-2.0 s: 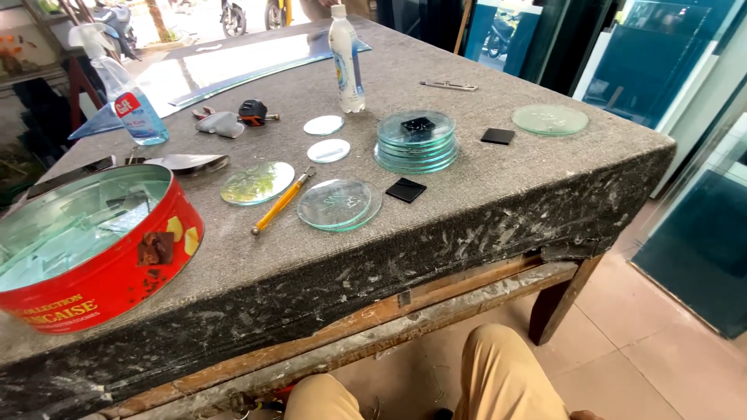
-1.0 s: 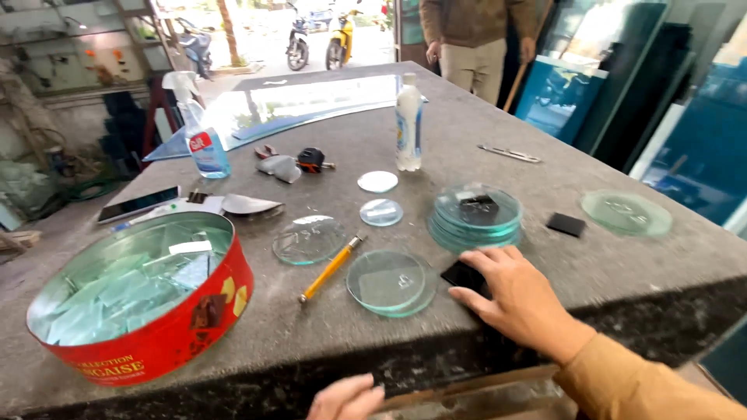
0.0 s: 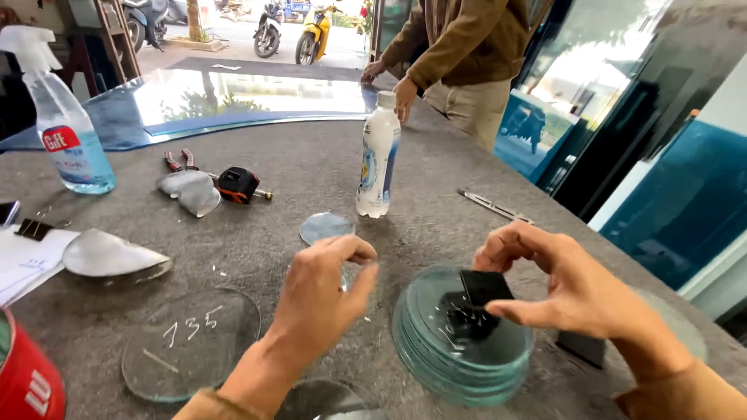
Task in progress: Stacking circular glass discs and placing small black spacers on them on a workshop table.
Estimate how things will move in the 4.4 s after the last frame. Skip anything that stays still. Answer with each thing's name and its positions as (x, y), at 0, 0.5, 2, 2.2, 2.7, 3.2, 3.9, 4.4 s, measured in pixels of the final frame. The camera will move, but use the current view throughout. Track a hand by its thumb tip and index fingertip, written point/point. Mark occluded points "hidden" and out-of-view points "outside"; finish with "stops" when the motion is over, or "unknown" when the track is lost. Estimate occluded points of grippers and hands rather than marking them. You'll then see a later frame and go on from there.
small black square spacer: (486, 288) (472, 298) (471, 306) stops
glass disc marked 135: (191, 343) (191, 343) (191, 343) (191, 343) (191, 343) (191, 343) (198, 342) (181, 295)
left hand: (375, 266)/(375, 262) (398, 283)/(394, 269) (224, 276)/(215, 242) (229, 313)/(186, 265) outside/(330, 354) (313, 385)/(314, 346) (226, 321)/(165, 319) (182, 234)/(166, 228)
right hand: (490, 309)/(483, 263) (477, 314)/(463, 257) outside/(307, 382) outside/(300, 393) outside/(404, 393) outside/(385, 414) outside outside/(394, 414)

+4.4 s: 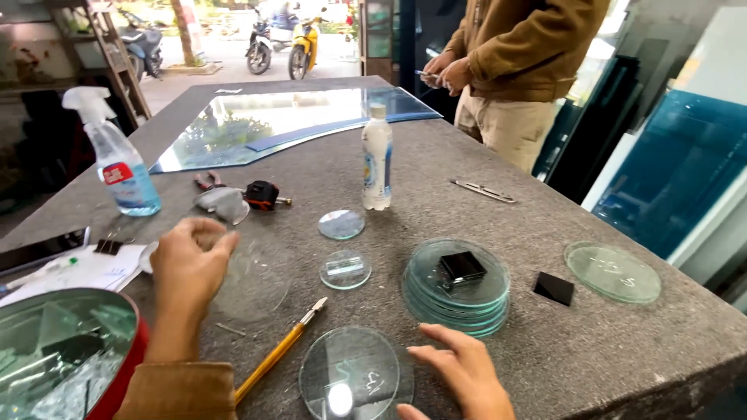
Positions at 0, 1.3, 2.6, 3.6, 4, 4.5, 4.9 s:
glass disc marked 135: (247, 278) (460, 251) (450, 268) (450, 268) (452, 267) (459, 272) (459, 272)
left hand: (237, 236)/(224, 232) (395, 244)/(395, 223) (406, 258)/(409, 230) (411, 260)/(411, 231) (415, 261)/(413, 231) (418, 261)/(414, 232) (433, 312)/(406, 234)
right hand: (399, 404)/(411, 349) (469, 306)/(437, 214) (457, 315)/(426, 232) (456, 316)/(425, 232) (458, 317)/(427, 231) (468, 281)/(443, 206) (488, 219)/(480, 204)

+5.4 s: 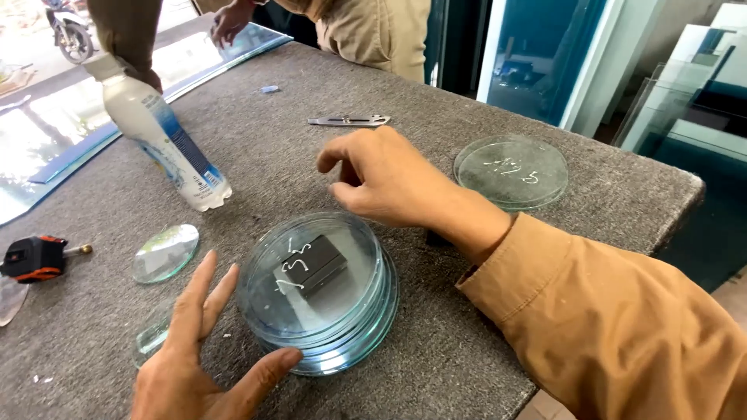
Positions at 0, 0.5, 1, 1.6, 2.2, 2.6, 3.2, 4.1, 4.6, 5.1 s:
glass disc marked 135: (310, 275) (312, 269) (313, 270) (316, 268) (319, 269) (317, 270) (275, 297) stops
small black square spacer: (438, 238) (438, 238) (438, 238) (438, 238) (438, 238) (438, 238) (438, 238) (449, 223) (327, 255) (291, 274)
left hand: (294, 353)/(207, 248) (302, 345)/(214, 256) (297, 340)/(210, 254) (300, 343)/(211, 255) (303, 343)/(211, 256) (297, 346)/(201, 255) outside (119, 306)/(66, 267) (140, 309)/(89, 272) (165, 309)/(117, 272)
right hand: (339, 183)/(319, 177) (324, 200)/(338, 207) (326, 205)/(340, 214) (328, 207)/(340, 214) (328, 208)/(343, 216) (325, 207)/(340, 214) outside (457, 247)/(450, 210) (358, 281)/(335, 216) (314, 294)/(284, 241)

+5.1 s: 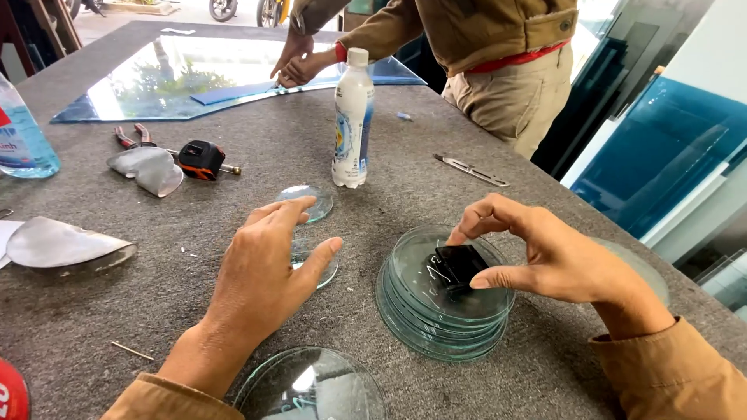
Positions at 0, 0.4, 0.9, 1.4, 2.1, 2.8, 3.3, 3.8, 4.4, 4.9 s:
plain clear glass disc: (633, 271) (633, 271) (617, 269) (608, 268) (606, 270) (617, 275) (612, 273) (570, 258) (478, 224) (465, 255)
glass disc with white numbers: (633, 268) (633, 268) (618, 267) (610, 266) (609, 272) (588, 331) stops
left hand: (337, 244)/(314, 201) (337, 244)/(315, 204) (337, 245)/(316, 203) (337, 252)/(318, 208) (341, 255)/(324, 217) (307, 236)/(299, 207) (299, 227)/(289, 200) (324, 226)/(313, 199) (408, 257)/(393, 211) (419, 232)/(395, 197)
right hand: (473, 286)/(462, 238) (468, 283)/(455, 239) (499, 273)/(483, 197) (600, 307)/(606, 235) (586, 304)/(604, 247) (623, 286)/(643, 247) (596, 259)/(627, 262) unknown

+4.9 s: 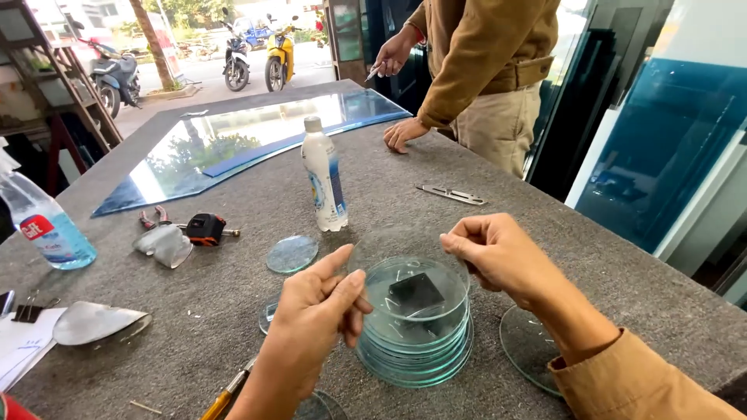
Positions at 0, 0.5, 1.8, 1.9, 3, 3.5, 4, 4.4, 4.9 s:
left hand: (363, 275)/(349, 243) (367, 293)/(355, 262) (368, 299)/(357, 270) (369, 299)/(357, 271) (369, 294)/(358, 269) (344, 303)/(322, 250) (396, 357)/(334, 241) (356, 303)/(321, 237) unknown
right hand: (439, 237)/(458, 257) (441, 250)/(454, 270) (441, 266)/(457, 277) (441, 266)/(457, 277) (446, 263)/(460, 276) (448, 248)/(453, 254) (433, 258)/(432, 245) (470, 213)/(458, 221) (590, 322)/(593, 289)

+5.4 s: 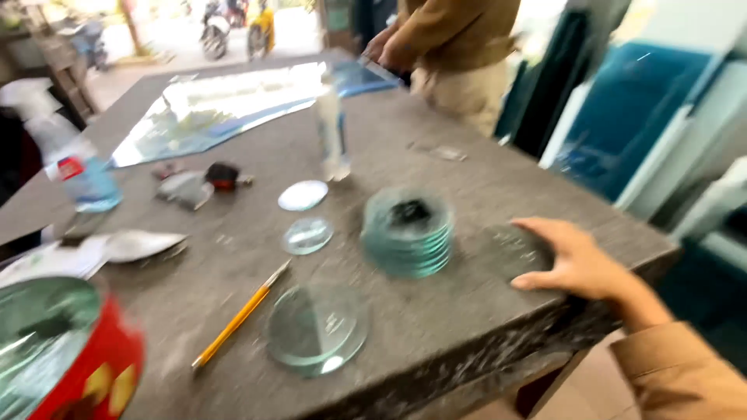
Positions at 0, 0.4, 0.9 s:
left hand: outside/(544, 419) (338, 165)/(332, 165) (349, 213)/(335, 202)
right hand: (520, 286)/(518, 222) (511, 279)/(509, 218) (504, 274)/(498, 219)

